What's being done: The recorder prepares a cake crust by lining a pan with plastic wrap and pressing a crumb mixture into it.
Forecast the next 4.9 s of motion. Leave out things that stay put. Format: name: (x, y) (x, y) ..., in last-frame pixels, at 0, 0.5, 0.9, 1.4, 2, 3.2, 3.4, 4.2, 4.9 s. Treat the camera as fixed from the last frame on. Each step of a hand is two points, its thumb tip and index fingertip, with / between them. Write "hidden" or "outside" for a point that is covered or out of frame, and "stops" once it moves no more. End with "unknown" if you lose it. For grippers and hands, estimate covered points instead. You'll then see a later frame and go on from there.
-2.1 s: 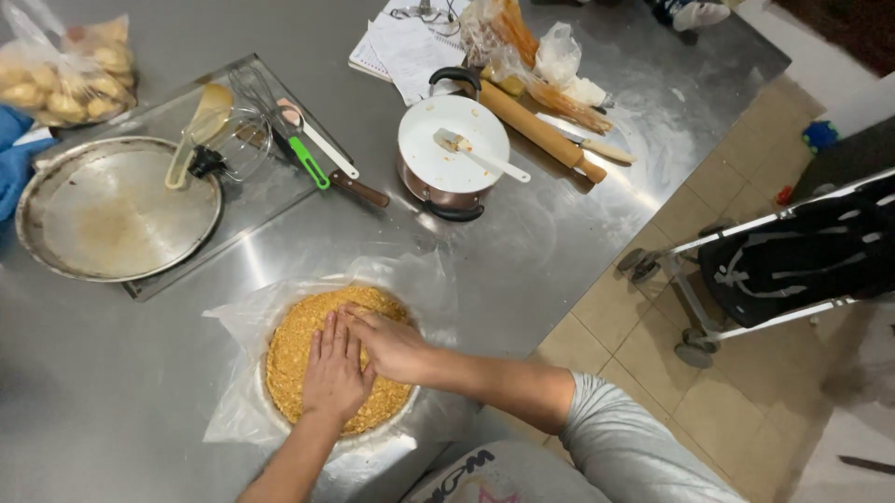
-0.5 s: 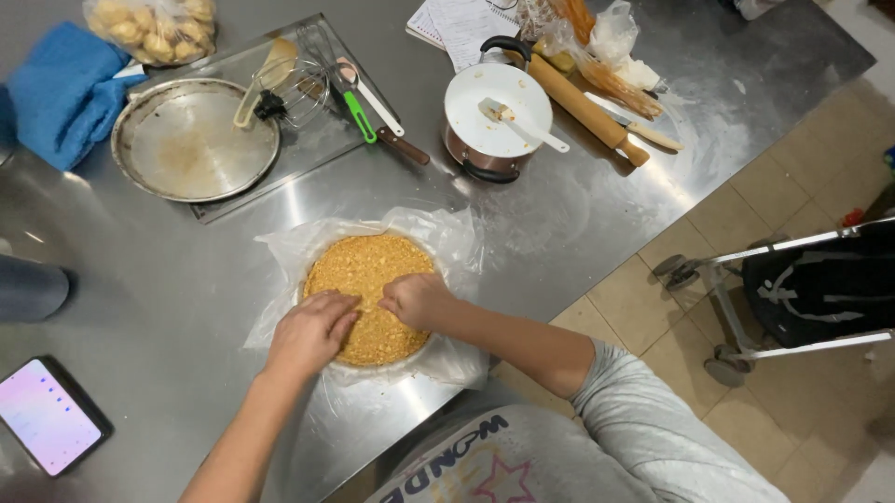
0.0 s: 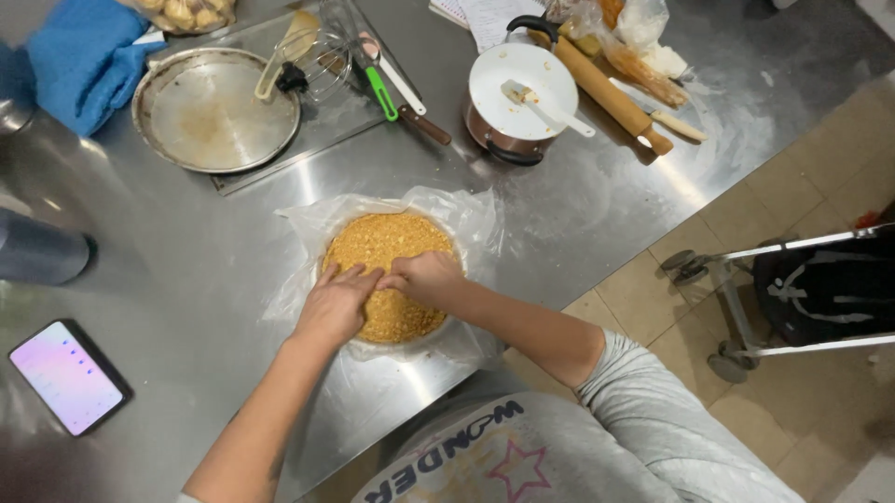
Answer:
round plastic-lined cake pan with crumb crust: (392, 277) (376, 276) (376, 269) (377, 261) (387, 259) (374, 267) (369, 276) (375, 267) (366, 267)
left hand: (361, 299)/(381, 271) (370, 316)/(369, 290) (380, 331)/(379, 319) (408, 330)/(400, 333) (409, 330)/(401, 321) (405, 340)/(404, 340) (417, 348)/(408, 330) (391, 339)/(390, 339) (390, 337)/(386, 334)
right hand: (383, 281)/(404, 281) (396, 278)/(405, 273) (400, 353)/(404, 322) (418, 335)/(423, 329) (419, 333)/(421, 326) (421, 336)/(423, 334) (435, 333)/(427, 326) (411, 341)/(418, 334) (402, 345)/(404, 333)

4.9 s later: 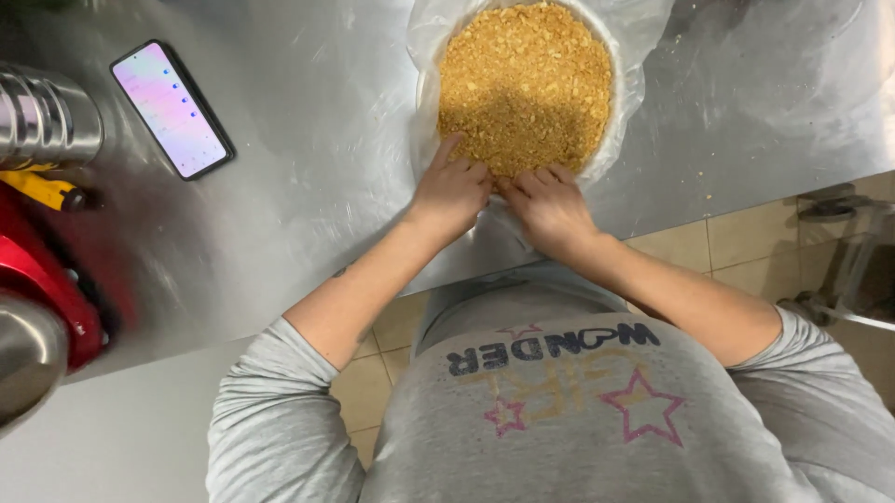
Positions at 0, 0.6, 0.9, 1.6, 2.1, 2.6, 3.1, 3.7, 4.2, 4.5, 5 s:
round plastic-lined cake pan with crumb crust: (526, 92) (518, 96) (520, 97) (514, 112) (517, 108) (511, 108) (508, 106) (516, 114) (519, 100) (515, 98) (511, 102)
left hand: (486, 189)/(482, 184) (483, 182)/(471, 170) (470, 147)/(472, 160) (458, 162)/(461, 166) (432, 119)/(453, 93) (424, 80)/(366, 20) (412, 90)/(412, 56) (432, 109)/(411, 59) (411, 122)/(381, 70) (406, 120)/(392, 69) (405, 118)/(387, 71)
right hand: (503, 204)/(508, 192) (529, 177)/(533, 172) (512, 166)/(512, 159) (498, 183)/(490, 168) (526, 138)/(520, 93) (458, 127)/(470, 47) (445, 124)/(457, 50) (434, 156)/(441, 80) (430, 201)/(428, 115) (420, 202)/(426, 116) (407, 213)/(419, 117)

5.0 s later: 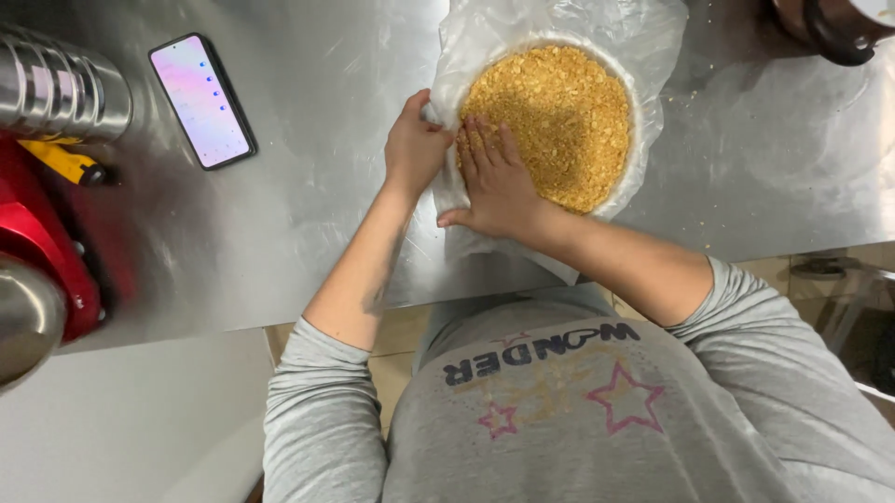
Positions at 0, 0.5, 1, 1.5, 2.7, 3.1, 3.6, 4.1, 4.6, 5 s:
round plastic-lined cake pan with crumb crust: (545, 131) (553, 132) (549, 127) (551, 125) (542, 124) (534, 133) (501, 130) stops
left hand: (445, 135)/(433, 91) (478, 207)/(495, 159) (488, 191)/(477, 197) (492, 208)/(487, 206) (510, 228)/(513, 208) (450, 180)/(441, 154) (389, 219)/(383, 201) (153, 94)/(122, 58) (130, 86)/(135, 34) (122, 93)/(132, 71)
right hand: (436, 224)/(456, 136) (484, 239)/(497, 184) (497, 227)/(500, 211) (498, 225)/(506, 219) (534, 234)/(540, 209) (555, 236)/(570, 214) (513, 203)/(526, 181) (496, 186)/(501, 157) (507, 186)/(513, 154) (505, 184)/(510, 154)

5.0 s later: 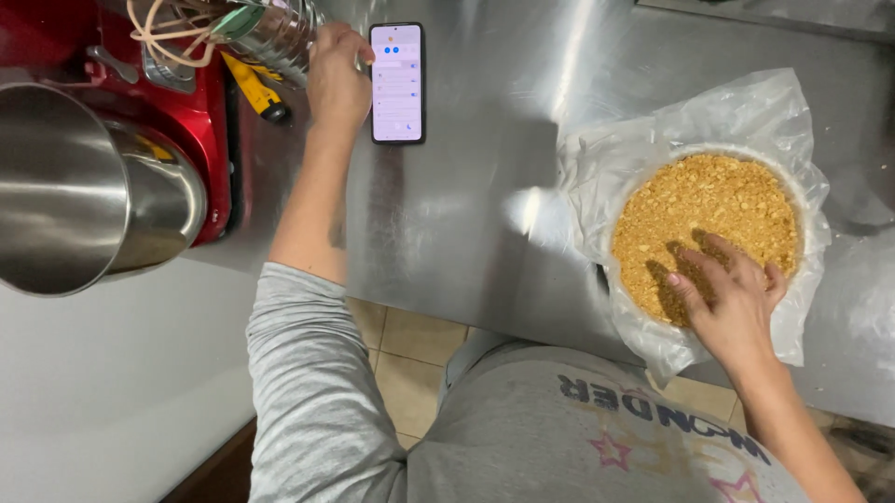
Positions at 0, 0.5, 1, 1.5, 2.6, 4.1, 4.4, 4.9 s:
left hand: (347, 76)/(368, 62) (370, 43)/(375, 28) (378, 32)/(373, 34) (352, 111)/(355, 112) (722, 213)/(759, 215) (678, 184)/(729, 187) (710, 210)/(754, 208) (694, 205)/(744, 209)
right hand: (673, 282)/(681, 254) (674, 279)/(686, 253) (677, 277)/(685, 248) (671, 275)/(681, 247) (734, 259)/(731, 204) (733, 252)/(752, 189) (718, 268)/(721, 197) (745, 237)/(746, 180)

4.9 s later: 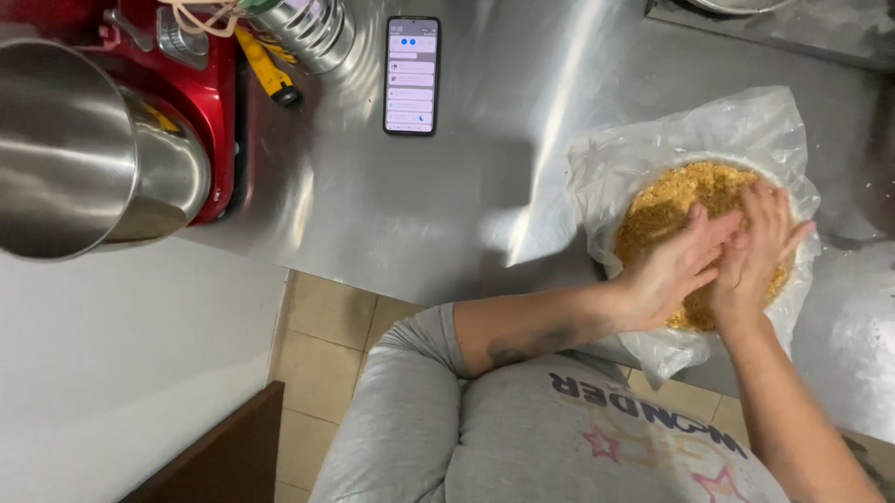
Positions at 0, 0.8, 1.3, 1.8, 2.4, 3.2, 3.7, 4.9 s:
round plastic-lined cake pan with crumb crust: (706, 245) (706, 245) (706, 245) (707, 244) (678, 246) (686, 248) stops
left hand: (694, 208)/(739, 217) (754, 225)/(775, 241) (624, 181)/(637, 165) (637, 190)/(663, 181) (610, 153)/(608, 164) (603, 159)/(614, 163) (610, 167)/(623, 176) (629, 177)/(625, 165)
right hand: (740, 242)/(742, 189) (715, 255)/(709, 263) (668, 257)/(690, 220) (621, 230)/(663, 183) (796, 285)/(809, 260) (607, 230)/(671, 184) (609, 220)/(665, 181) (660, 180)/(674, 145)

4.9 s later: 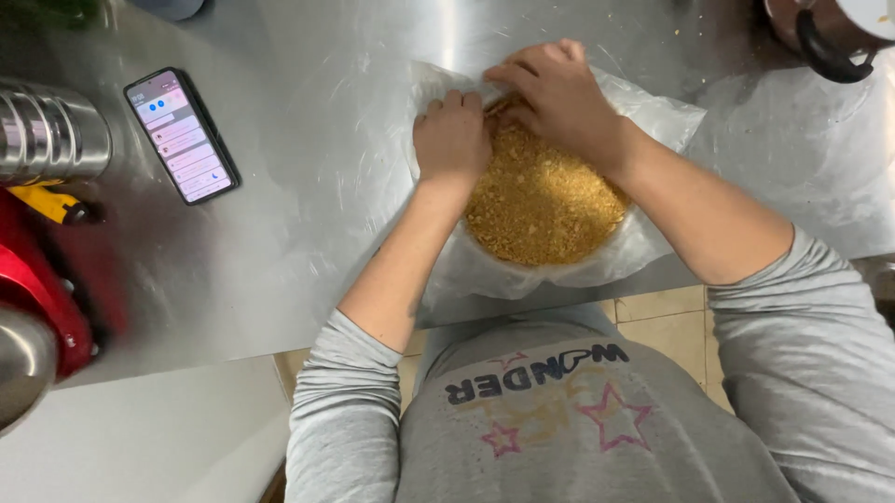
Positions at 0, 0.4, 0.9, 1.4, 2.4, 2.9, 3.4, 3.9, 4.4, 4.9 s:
left hand: (480, 121)/(471, 110) (462, 130)/(464, 123) (455, 137)/(458, 129) (481, 158)/(456, 130) (461, 147)/(455, 145) (454, 154)/(445, 142) (472, 126)/(477, 108) (476, 124)/(478, 114) (495, 114)/(473, 92) (515, 94)/(528, 88)
right hand: (500, 114)/(492, 76) (495, 109)/(489, 93) (492, 106)/(490, 94) (487, 138)/(469, 92) (479, 124)/(476, 104) (493, 124)/(494, 95) (514, 115)/(523, 83) (510, 111)/(522, 87) (548, 98)/(547, 64) (568, 95)/(582, 86)

